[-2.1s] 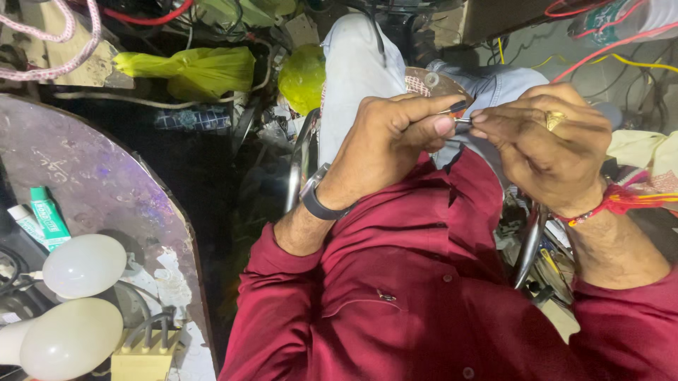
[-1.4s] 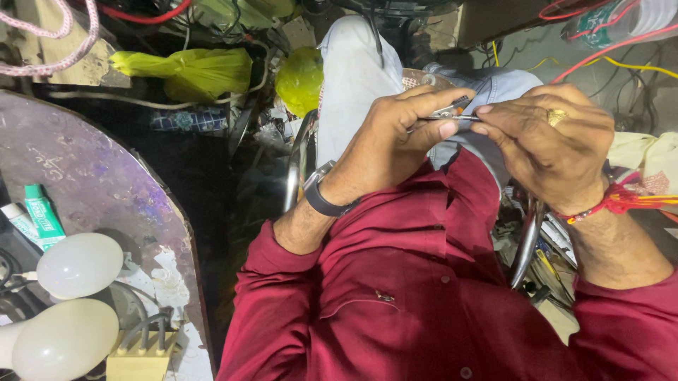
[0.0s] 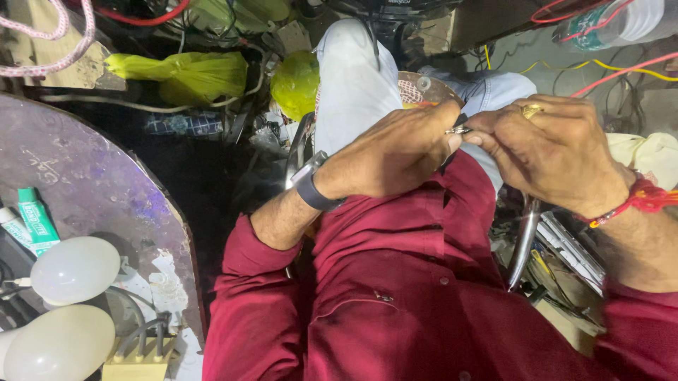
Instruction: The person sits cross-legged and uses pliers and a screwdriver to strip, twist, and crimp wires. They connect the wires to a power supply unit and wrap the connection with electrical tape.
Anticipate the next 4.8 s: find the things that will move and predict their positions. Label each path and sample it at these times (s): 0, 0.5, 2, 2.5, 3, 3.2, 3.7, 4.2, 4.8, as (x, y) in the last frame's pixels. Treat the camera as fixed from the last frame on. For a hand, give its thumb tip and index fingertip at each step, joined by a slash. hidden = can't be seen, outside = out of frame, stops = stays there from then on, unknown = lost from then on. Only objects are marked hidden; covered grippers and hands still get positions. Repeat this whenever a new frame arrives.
metal alligator clip: (458, 129) (452, 115) (433, 135) (475, 131) (486, 127) (483, 127) (483, 129) (485, 133) (489, 135)
thin red wire: (620, 73) (630, 84) (545, 40) (559, 58) (535, 87) (529, 89) (530, 95) (532, 102) (536, 106)
red-handled screwdriver: hidden hidden hidden outside (652, 167) (602, 216) (556, 226) (554, 224) (561, 226)
left hand: (457, 145)/(444, 133) (438, 129)/(452, 94) (432, 130)/(432, 137) (476, 123)/(478, 133) (490, 110)/(495, 125) (486, 111)/(490, 125) (487, 116)/(491, 127) (489, 120)/(495, 130) (491, 125)/(495, 132)
right hand: (473, 138)/(482, 128) (479, 124)/(503, 124) outside unknown

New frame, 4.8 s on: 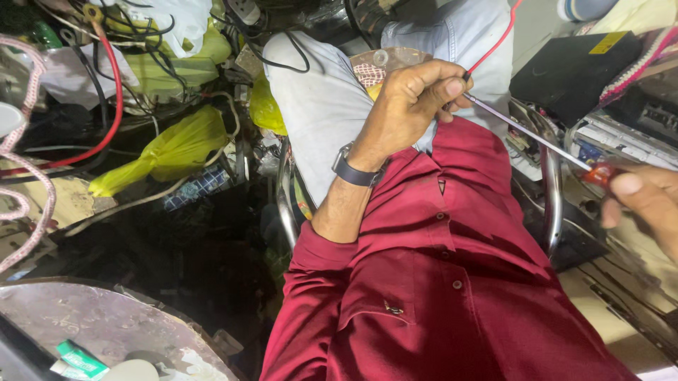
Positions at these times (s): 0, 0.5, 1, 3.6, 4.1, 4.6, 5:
metal alligator clip: (461, 92) (456, 89) (459, 87) (455, 103) (466, 100) (471, 102) (472, 103)
thin red wire: (500, 39) (495, 37) (496, 32) (504, 15) (504, 37) (512, 36) (514, 41)
red-handled screwdriver: (577, 163) (590, 146) (592, 129) hidden hidden hidden hidden
red-handled needle-nose pliers: hidden hidden hidden hidden (551, 132) (517, 143) (518, 145)
small black insulating sleeve: (466, 75) (464, 72) (466, 70) (461, 80) (472, 80) (478, 83) (480, 86)
left hand: (457, 82)/(468, 84) (454, 82)/(465, 80) (459, 78)/(470, 78) (453, 86)/(464, 96) (464, 85)/(476, 90) (468, 90)/(482, 93) (471, 91)/(484, 94)
right hand: (607, 180)/(596, 164) (618, 166)/(607, 158) (607, 160)/(609, 146) unknown

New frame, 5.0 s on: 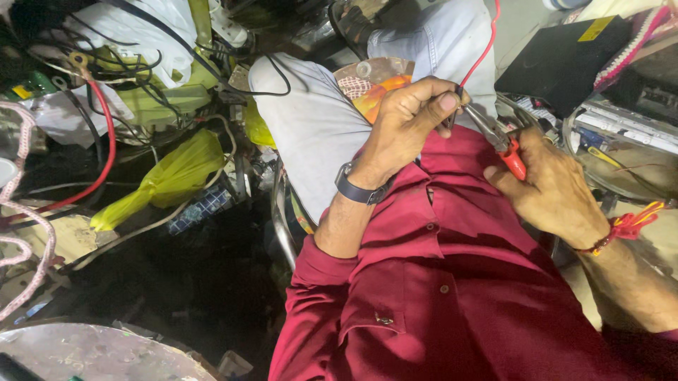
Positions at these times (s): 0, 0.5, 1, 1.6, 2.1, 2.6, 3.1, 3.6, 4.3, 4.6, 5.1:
metal alligator clip: (454, 109) (459, 109) (457, 101) (460, 90) (457, 89) (457, 93) (460, 104) (452, 80) (465, 96) (460, 91) (449, 92)
thin red wire: (488, 44) (494, 47) (496, 41) (505, 28) (506, 27) (509, 35) (514, 44) outside (517, 20) (511, 21) (520, 25)
red-handled needle-nose pliers: (505, 146) (505, 150) (501, 151) (510, 140) (500, 145) (486, 156) (481, 167) (516, 157) (584, 2) (582, 7) (587, 16)
small black insulating sleeve: (460, 91) (464, 92) (461, 87) (469, 76) (466, 76) (468, 82) (467, 95) (464, 63) (476, 75) (471, 76) (466, 86)
left hand: (452, 98)/(466, 99) (459, 100)/(468, 98) (453, 100)/(461, 93) (458, 96)/(465, 99) (453, 94)/(457, 89) (454, 97)/(456, 91) (453, 107)/(470, 106) (442, 86)/(463, 88) (453, 96)/(477, 104) (451, 93)/(474, 91) (455, 102)/(457, 91)
right hand: (493, 173)/(517, 156) (484, 175)/(510, 166) (481, 172)/(512, 168) (492, 168)/(523, 160) (483, 170)/(527, 157) (462, 196)/(472, 193) (471, 200)/(477, 189) (505, 189)/(511, 177) (500, 59)/(522, 20) (486, 70)/(527, 27) (495, 57)/(541, 31)

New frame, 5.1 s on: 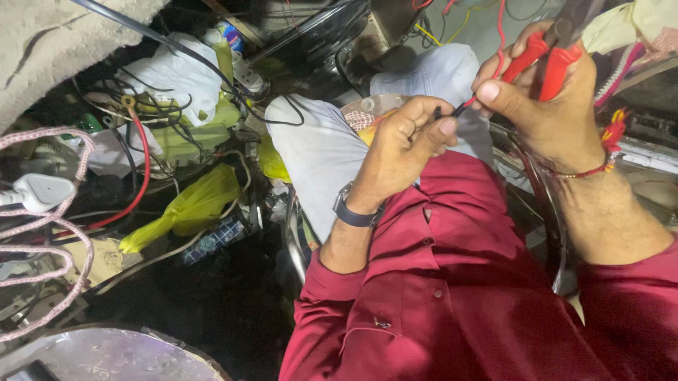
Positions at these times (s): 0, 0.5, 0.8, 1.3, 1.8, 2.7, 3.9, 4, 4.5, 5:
metal alligator clip: (445, 116) (448, 117) (450, 117) (454, 117) (463, 131) (461, 133) (439, 130) (438, 129) (431, 127) (424, 125)
thin red wire: (499, 58) (495, 42) (500, 42) (517, 41) (521, 45) (502, 43) (467, 37) (479, 31) (481, 72) (466, 66)
red-handled needle-nose pliers: (553, 48) (479, 119) (510, 98) (555, 77) (555, 90) (504, 115) (464, 87) (472, 82) (531, 75) (472, 185)
small black insulating sleeve: (459, 110) hidden hidden hidden hidden hidden hidden hidden (478, 95) (460, 74)
left hand: (450, 124)/(452, 115) (446, 122)/(447, 104) (447, 120)/(444, 108) (458, 133)/(447, 104) (459, 137)/(454, 120) (441, 144)/(454, 124) (449, 129)/(445, 126) (441, 126)/(448, 120) (431, 126)/(444, 122) (416, 108)/(430, 118)
right hand: (481, 84)/(517, 62) (482, 127)/(483, 91) (474, 112)/(493, 81) (497, 108)/(518, 84) (501, 120)/(523, 91) (482, 133)/(496, 102) (460, 125)/(464, 88) (467, 121)/(465, 85) (490, 92)/(526, 52) (458, 197)/(470, 184)

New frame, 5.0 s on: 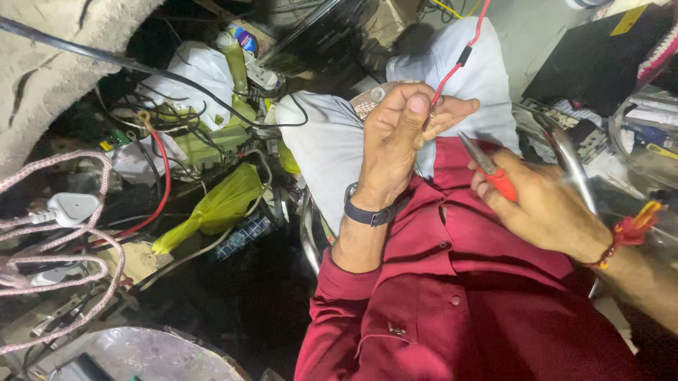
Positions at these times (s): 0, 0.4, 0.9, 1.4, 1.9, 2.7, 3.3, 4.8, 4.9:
metal alligator clip: (429, 114) (441, 117) (448, 111) (453, 109) (449, 107) (439, 110) (428, 119) (428, 104) (428, 105)
thin red wire: (470, 47) (488, 50) (490, 46) (495, 43) (495, 32) (499, 35) (518, 61) (492, 47) (495, 51)
red-handled needle-nose pliers: (492, 173) (482, 172) (484, 169) (488, 166) (495, 163) (482, 168) (470, 172) stops
small black insulating sleeve: (464, 56) (482, 57) (486, 53) (492, 51) (493, 40) (490, 57) (486, 87) (431, 92) (432, 94)
left hand: (417, 98)/(435, 106) (428, 103)/(450, 109) (434, 99)/(456, 99) (435, 101)/(459, 99) (448, 116)/(465, 102) (444, 112)/(467, 116) (433, 119)/(454, 123) (424, 100)/(434, 95) (423, 102)/(431, 96)
right hand: (476, 187)/(490, 172) (476, 207)/(476, 194) (463, 201)/(474, 196) (473, 191)/(482, 199) (482, 186)/(482, 182) (460, 195)/(474, 204) (457, 186)/(470, 167) (450, 196)/(478, 203) (450, 200)/(471, 206)

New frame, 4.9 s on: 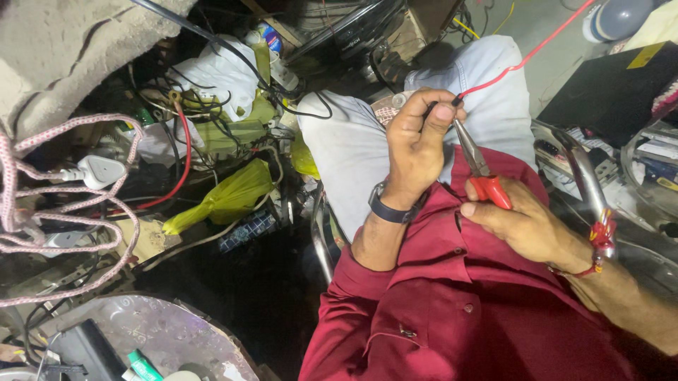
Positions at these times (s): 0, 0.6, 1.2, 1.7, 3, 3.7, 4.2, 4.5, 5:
metal alligator clip: (451, 110) (456, 115) (454, 105) (461, 107) (477, 150) (467, 137) (468, 129) (477, 121) (477, 122)
thin red wire: (522, 64) (536, 67) (551, 61) (548, 56) (588, 108) (522, 86) (510, 83) (521, 76) (524, 75)
red-handled needle-nose pliers: (483, 176) (481, 175) (478, 165) (498, 164) (551, 148) (567, 143) (498, 204) (506, 184) (492, 172)
small black insulating sleeve: (457, 101) (467, 106) (460, 93) (466, 93) (493, 136) (472, 114) (459, 113) (471, 113) (469, 119)
left hand: (447, 107)/(455, 102) (453, 113)/(465, 111) (448, 101)/(463, 102) (458, 107)/(467, 91) (482, 142)/(491, 144) (463, 126)/(472, 124) (460, 120)/(468, 120) (467, 121)/(471, 114) (472, 121)/(474, 115)
right hand: (464, 207)/(484, 215) (457, 200)/(472, 195) (463, 187)/(476, 175) (483, 191)/(494, 179) (587, 167)/(587, 142) (582, 183)/(588, 141) (493, 252)/(474, 220) (492, 208)/(516, 176) (477, 188)/(512, 169)

